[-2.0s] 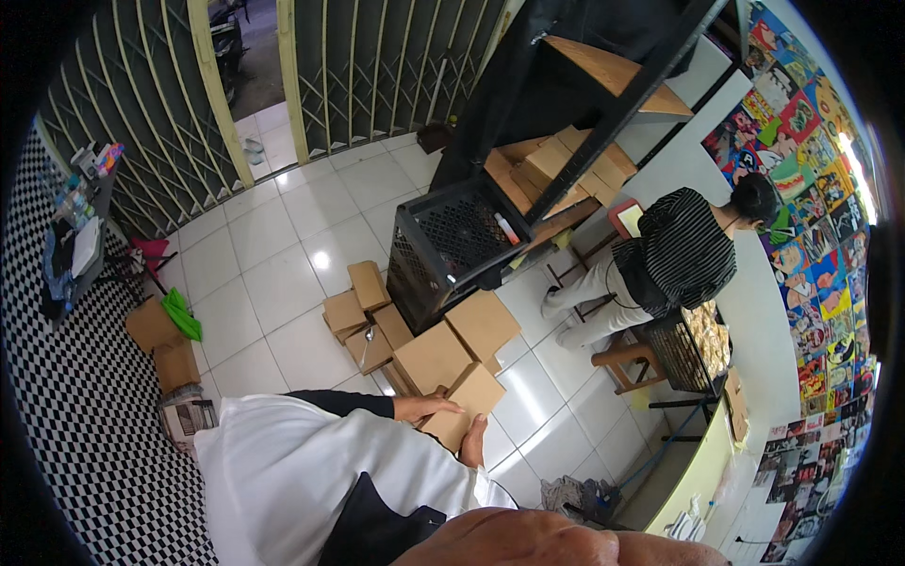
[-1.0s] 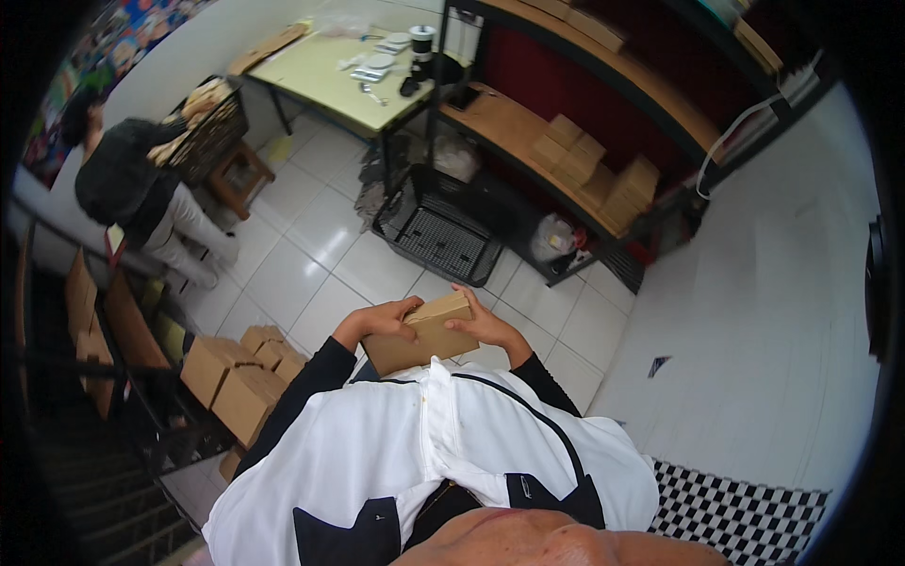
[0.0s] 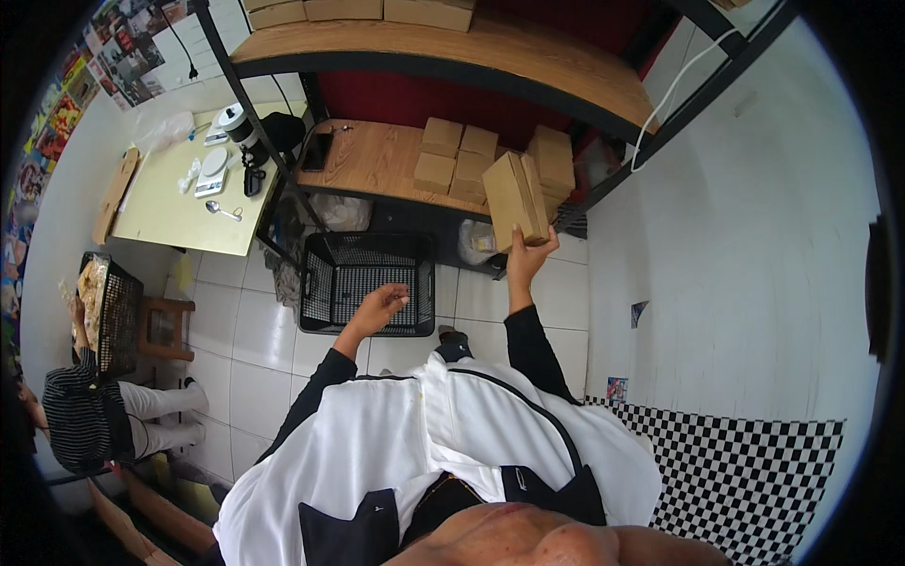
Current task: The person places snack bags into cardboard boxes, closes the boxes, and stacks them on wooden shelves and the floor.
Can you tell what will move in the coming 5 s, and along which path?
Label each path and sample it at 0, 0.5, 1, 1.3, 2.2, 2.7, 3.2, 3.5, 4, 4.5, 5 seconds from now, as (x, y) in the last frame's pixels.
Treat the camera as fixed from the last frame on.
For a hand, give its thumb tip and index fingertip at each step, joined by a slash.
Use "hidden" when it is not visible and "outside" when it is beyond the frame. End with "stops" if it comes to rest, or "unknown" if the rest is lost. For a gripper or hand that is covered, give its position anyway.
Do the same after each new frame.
flat rectangular cardboard box: (516, 201) (522, 154) (517, 166) (521, 168) (510, 172) stops
left hand: (405, 298)/(405, 289) (385, 306)/(382, 299) (384, 315)/(382, 308) (387, 318)/(386, 313) (394, 320)/(393, 312) (394, 327)/(392, 317) (396, 327)/(392, 322) (396, 327)/(393, 321) (401, 332)/(398, 328) (403, 340)/(399, 338) (403, 342)/(398, 340)
right hand: (518, 227)/(548, 227) (505, 180)/(534, 183) (499, 190)/(528, 199) (502, 188)/(526, 200) (498, 193)/(513, 203) (507, 195)/(500, 214) (507, 199)/(498, 207) (494, 200)/(483, 209) (425, 168)/(432, 149) (442, 168)/(446, 142) (418, 183)/(415, 159)

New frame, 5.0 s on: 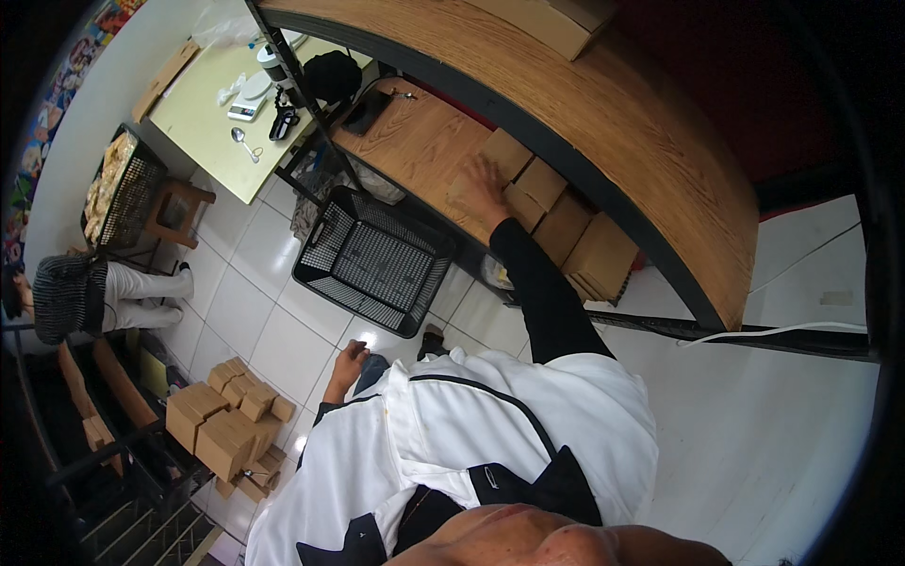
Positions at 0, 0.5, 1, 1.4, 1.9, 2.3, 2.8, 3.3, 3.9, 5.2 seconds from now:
left hand: (368, 352)/(366, 345) (363, 363)/(361, 357) (363, 372)/(363, 365) (343, 383)/(342, 375) (316, 437)/(316, 435) (332, 417)/(327, 412) (324, 468)/(324, 467) (312, 476)/(314, 475) (281, 498)/(285, 498) (239, 476)/(247, 472)
right hand: (456, 195)/(465, 165) (453, 189)/(451, 176) (447, 260)/(448, 239) (494, 262)/(503, 255) (518, 260)/(530, 254) (469, 328)/(470, 322) (394, 327)/(397, 318) (343, 371)/(347, 362) (238, 394)/(236, 387) (283, 468)/(285, 461)

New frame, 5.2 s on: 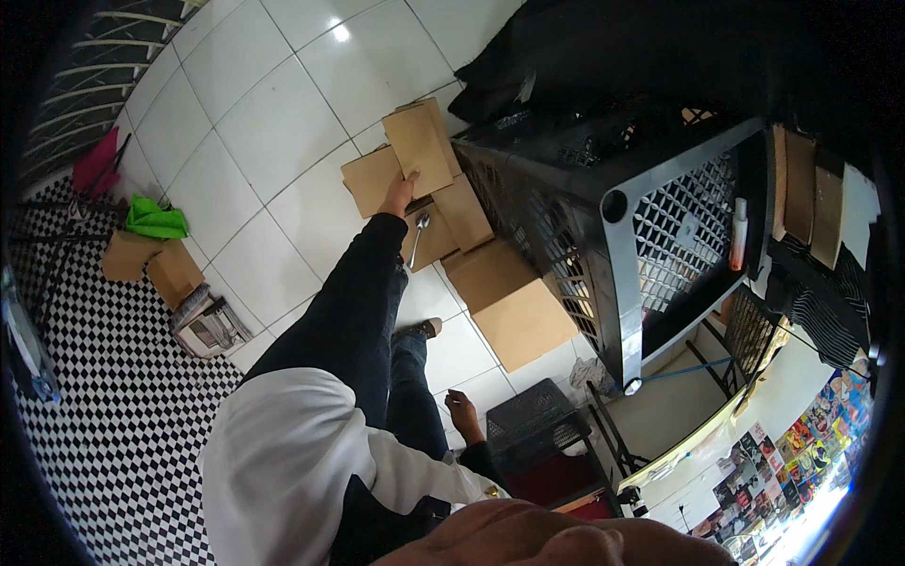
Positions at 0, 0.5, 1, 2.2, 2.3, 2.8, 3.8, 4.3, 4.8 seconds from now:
flat rectangular cardboard box: (419, 147) (424, 144) (435, 247) (505, 548) (514, 548) (523, 553) (506, 548) (503, 540) (504, 533)
left hand: (417, 169)/(411, 170) (443, 170)/(434, 163) (432, 272)/(428, 247) (487, 540)/(495, 519) (500, 539)/(507, 521) (517, 542)/(525, 528) (508, 540)/(511, 534) (505, 532)/(509, 527) (504, 523)/(507, 517)
right hand: (447, 396)/(451, 389) (443, 394)/(445, 388) (437, 396)/(440, 388) (479, 532)/(483, 518) (490, 533)/(491, 521) (505, 542)/(503, 530) (455, 535)/(451, 529) stops

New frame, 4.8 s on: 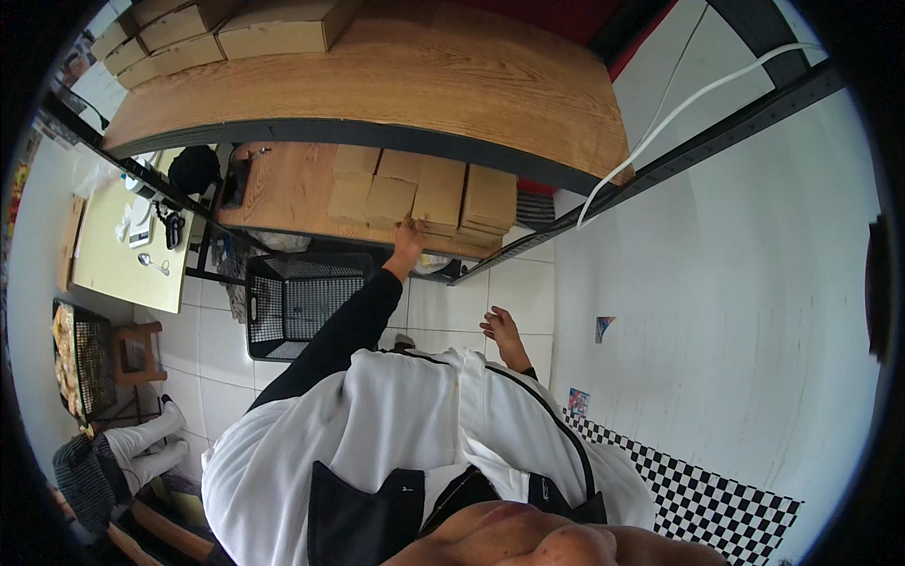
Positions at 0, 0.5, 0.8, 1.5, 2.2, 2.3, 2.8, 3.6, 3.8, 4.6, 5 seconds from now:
small square cardboard box: hidden hidden hidden (311, 483) (311, 483) (311, 483) (311, 483) (297, 479) (301, 478) (284, 478) (259, 472)
left hand: (423, 218)/(415, 212) (397, 268)/(393, 272) (348, 356)/(346, 357) (364, 505)/(364, 503) (357, 528)/(360, 524) (352, 528)/(354, 524) (313, 503)/(316, 499) (293, 491)/(296, 481) (297, 488)/(301, 481) (278, 495)/(281, 489) (254, 492)/(242, 474)
right hand: (489, 314)/(492, 309) (477, 320)/(480, 314) (443, 315)/(441, 310) (387, 401)/(385, 390) (327, 435)/(325, 425) (312, 446)/(310, 436) (285, 463)/(286, 454) (287, 485)/(282, 468) (295, 481)/(288, 466) (286, 493)/(283, 470) (268, 493)/(265, 466)

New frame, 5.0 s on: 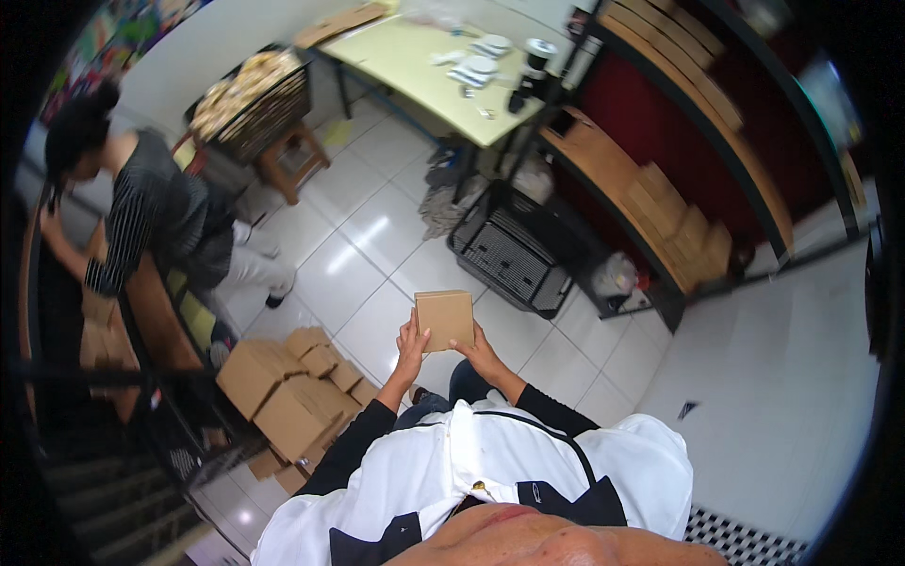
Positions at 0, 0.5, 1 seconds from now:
small square cardboard box: (444, 320) (549, 276) (634, 199)
left hand: (428, 333)/(412, 311) (536, 277)/(524, 258) (630, 188)/(620, 189)
right hand: (452, 341)/(465, 316) (554, 296)/(558, 282) (636, 210)/(641, 211)

